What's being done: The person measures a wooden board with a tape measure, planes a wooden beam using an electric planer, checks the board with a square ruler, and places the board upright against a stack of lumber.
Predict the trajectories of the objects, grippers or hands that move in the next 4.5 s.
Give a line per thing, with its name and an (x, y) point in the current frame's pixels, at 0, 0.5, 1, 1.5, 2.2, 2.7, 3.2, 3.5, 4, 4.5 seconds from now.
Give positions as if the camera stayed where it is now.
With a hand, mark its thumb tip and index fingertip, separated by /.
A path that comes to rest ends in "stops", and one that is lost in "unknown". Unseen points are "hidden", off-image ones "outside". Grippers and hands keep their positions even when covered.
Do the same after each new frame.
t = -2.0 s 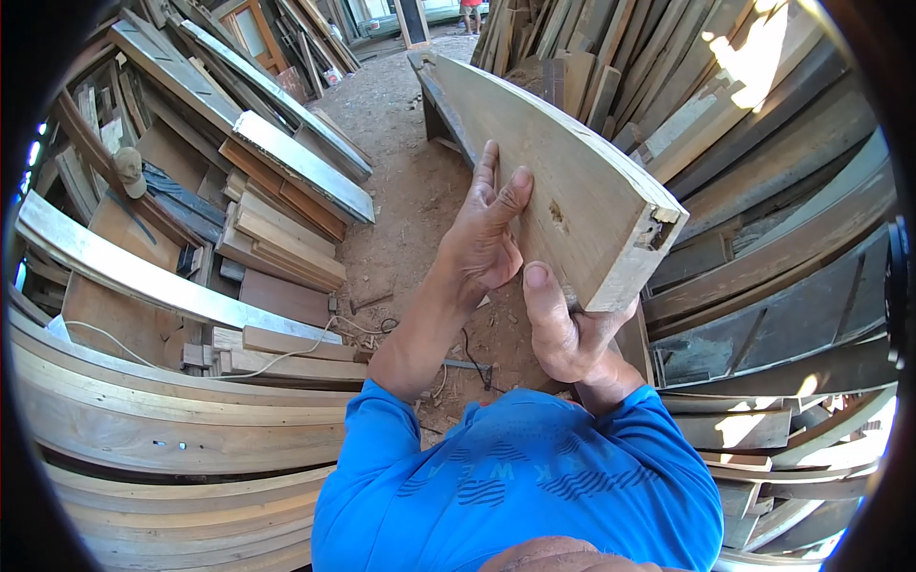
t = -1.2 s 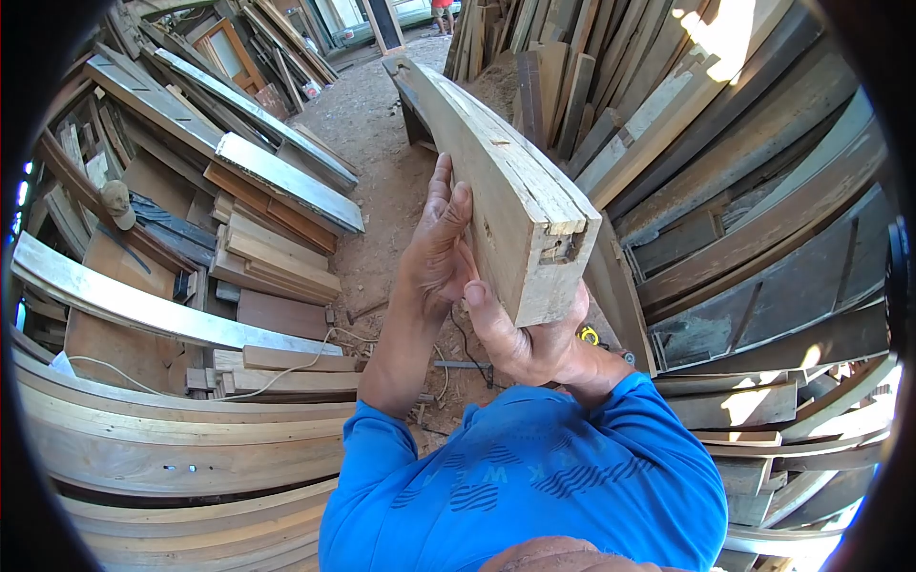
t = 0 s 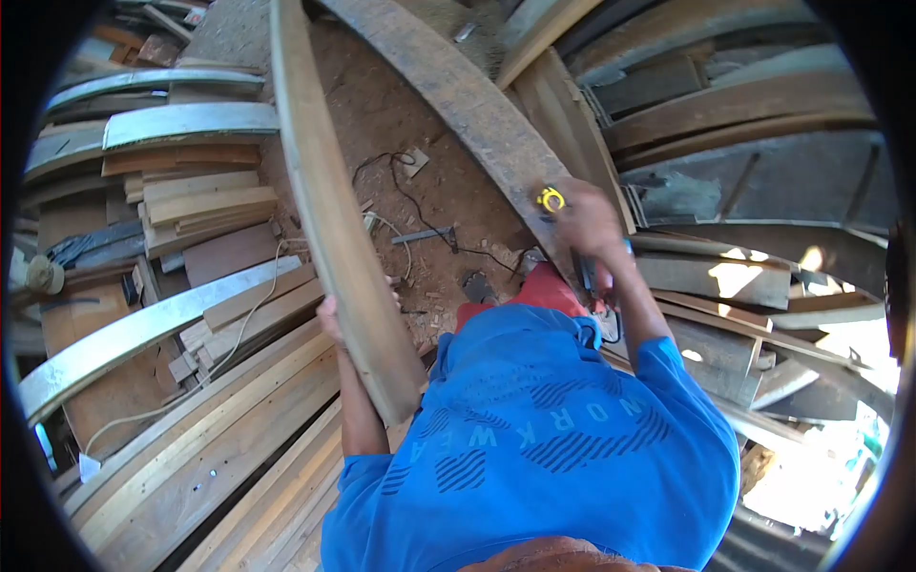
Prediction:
long wooden board: (322, 193) (361, 226) (356, 232) (285, 279) (357, 226) (311, 208) (311, 225) (296, 236) (298, 262) (323, 183)
metal try square with dark handle: (426, 235) (426, 235) (426, 235) (423, 229) (407, 173) (254, 176) (248, 182) (239, 193) (249, 238) (315, 146)
left hand: (329, 291)/(373, 264) (371, 298)/(403, 284) (377, 319)/(393, 311) (386, 325)/(400, 329) (371, 327)/(388, 318) (334, 356)/(353, 322) (339, 355)/(347, 318) (320, 352)/(335, 313) (315, 331)/(350, 315) (375, 325)/(374, 294)
right hand: (553, 210)/(562, 196) (499, 224)/(504, 220) (468, 244)/(476, 244) (449, 237)/(457, 235) (440, 182)/(441, 181) (307, 160)/(303, 154) (300, 161)/(296, 156) (294, 179)/(292, 175) (301, 211)/(299, 204) (372, 174)/(374, 172)

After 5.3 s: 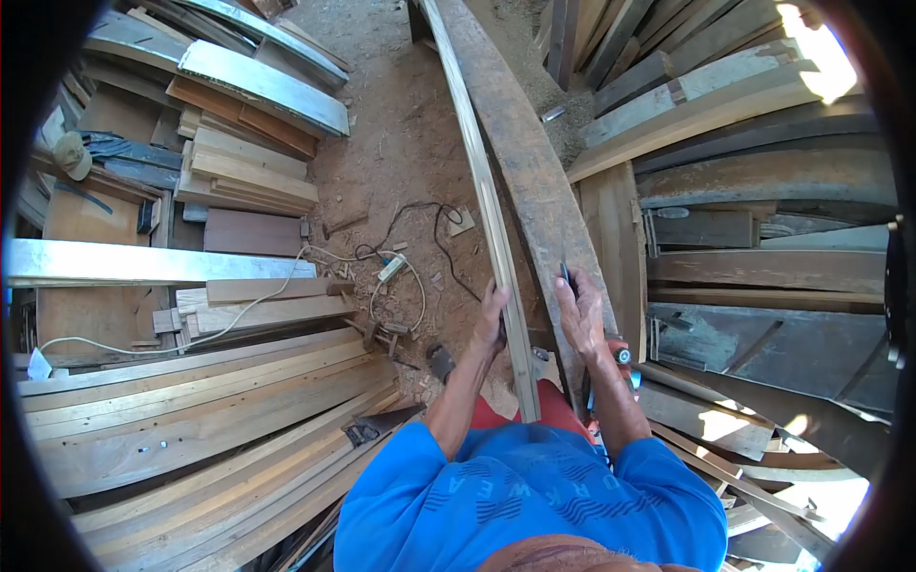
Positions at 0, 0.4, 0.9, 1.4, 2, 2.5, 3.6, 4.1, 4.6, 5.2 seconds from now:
long wooden board: (484, 186) (449, 125) (428, 73) (433, 1) outside (317, 31) outside (426, 15) (423, 4) (419, 13)
metal try square with dark handle: (564, 265) (523, 173) (424, 129) (352, 104) (183, 69) outside outside outside outside outside
left hand: (503, 294)/(509, 281) (459, 234)/(525, 241) (456, 129)/(557, 116) (316, 157)/(322, 148) (213, 133)/(210, 137) (379, 20)/(381, 20) (413, 11)/(418, 9) outside outside (420, 11)/(423, 11)
right hand: (561, 280)/(560, 279) (551, 228)/(547, 229) (530, 406)/(715, 325) (615, 173)/(799, 47) (433, 80)/outside (374, 225)/(490, 69) (447, 268)/(543, 147) (451, 275)/(552, 182) (447, 272)/(553, 166) (454, 263)/(572, 159)

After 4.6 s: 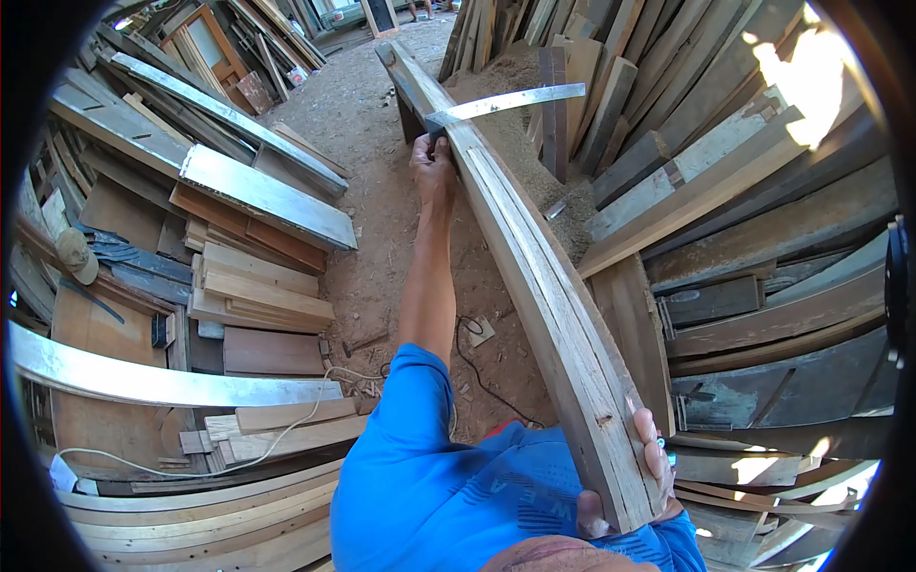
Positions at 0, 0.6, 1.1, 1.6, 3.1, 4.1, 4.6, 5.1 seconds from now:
long wooden board: (508, 222) (502, 237) (500, 270) (622, 347) (450, 344) (469, 344) (485, 349) (488, 369)
metal try square with dark handle: (491, 104) (518, 134) (511, 118) (344, 296) (582, 380) (586, 335) (584, 330) (581, 321)
left hand: (442, 137)/(443, 135) (464, 175)/(466, 173) (452, 169)/(452, 164) (338, 344)/(333, 344) (449, 429)/(496, 419) (483, 477)/(479, 462) (495, 466)/(486, 467) (488, 447)/(474, 434)
right hand: (573, 500)/(655, 439) (581, 498)/(669, 436) (591, 508)/(678, 437) (637, 548)/(815, 397) (523, 520)/(553, 446) (572, 337)/(573, 341) (595, 374)/(607, 355) (597, 423)/(604, 395)

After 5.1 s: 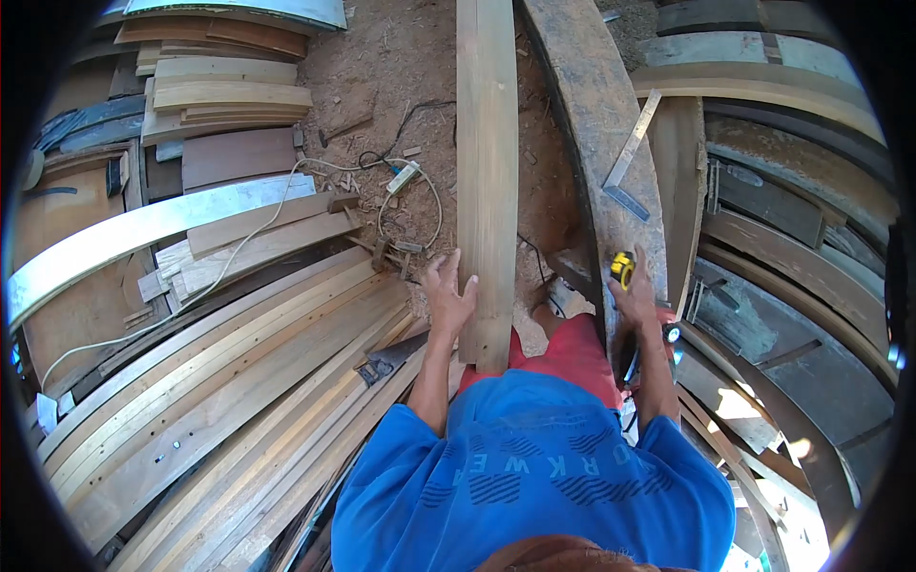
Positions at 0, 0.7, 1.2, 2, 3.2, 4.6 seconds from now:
long wooden board: (487, 164) (486, 167) (486, 167) (487, 136) (487, 124) (496, 79)
yellow tape measure: (623, 267) (536, 219) (570, 179) (561, 106) (567, 87) (649, 227)
left hand: (470, 275)/(453, 253) (465, 213)/(464, 209) (459, 168)/(455, 165) (480, 189)/(464, 195) (480, 184)/(466, 195) (487, 288)/(483, 295)
right hand: (614, 279)/(632, 246) (537, 233)/(527, 198) (570, 192)/(559, 162) (558, 117)/(551, 94) (566, 96)/(555, 73) (535, 242)/(551, 219)

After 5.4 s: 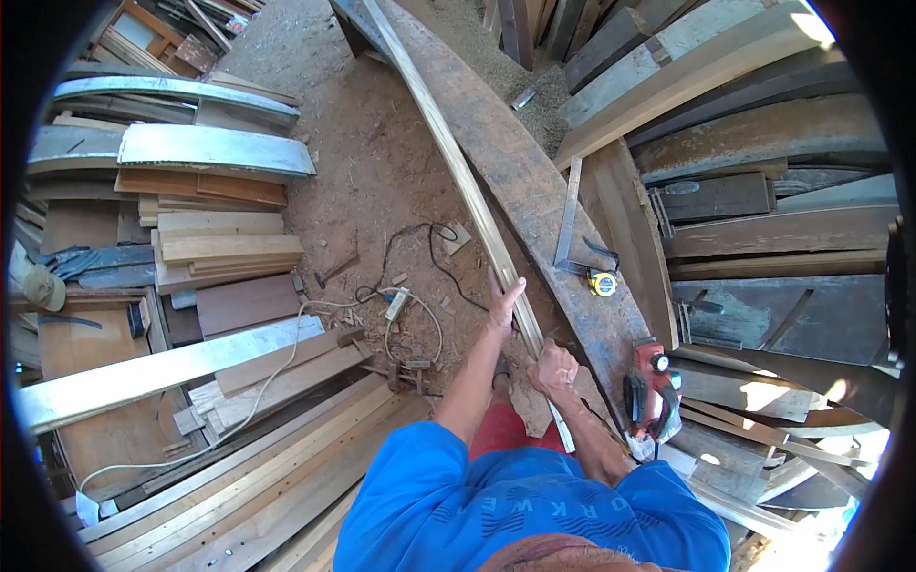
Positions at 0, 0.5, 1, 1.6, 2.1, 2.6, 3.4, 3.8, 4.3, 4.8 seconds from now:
long wooden board: (469, 193) (537, 207) (671, 452) (695, 450) (686, 510) hidden hidden outside (338, 374) (373, 287)
left hand: (521, 280)/(498, 262) (504, 245)/(587, 209) (190, 128)/outside (142, 137)/outside (93, 212)/outside outside unknown
right hand: (527, 361)/(545, 350) (718, 474)/(689, 411) unknown

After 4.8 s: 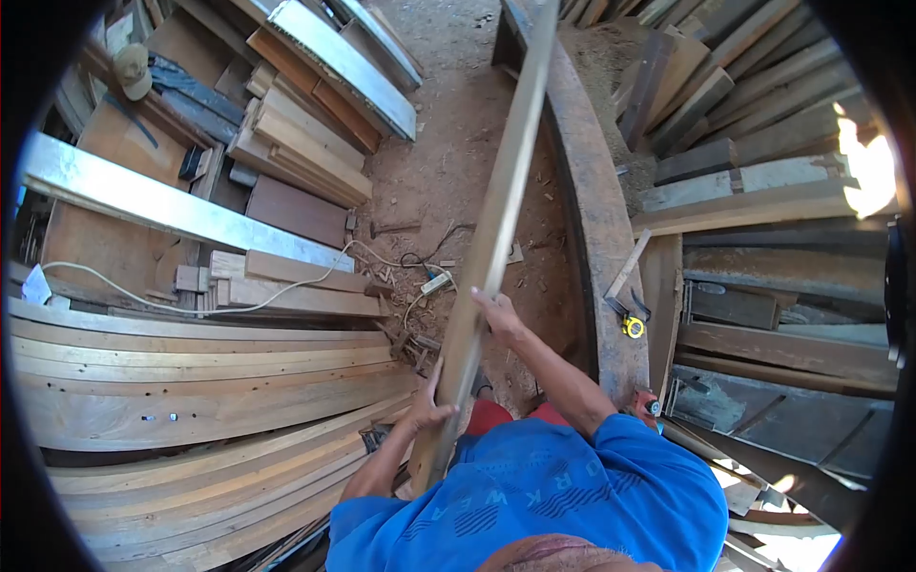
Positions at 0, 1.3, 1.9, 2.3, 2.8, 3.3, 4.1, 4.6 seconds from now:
long wooden board: (491, 236) (475, 296) (515, 210) (512, 214) (466, 319) (457, 351) (426, 393) (418, 409)
left hand: (457, 410)/(440, 358) (422, 384)/(411, 389) (442, 398)/(422, 394) (445, 383)/(423, 370) (430, 374)/(418, 386) (434, 379)/(423, 390) (411, 467)/(406, 437) (361, 439)/(354, 431)
right hand: (474, 294)/(477, 295) (465, 342)/(473, 346) (530, 188)/(531, 205) (521, 190)/(527, 217) (520, 209)/(534, 196) (488, 267)/(490, 257) (458, 318)/(459, 296) (487, 244)/(497, 241)

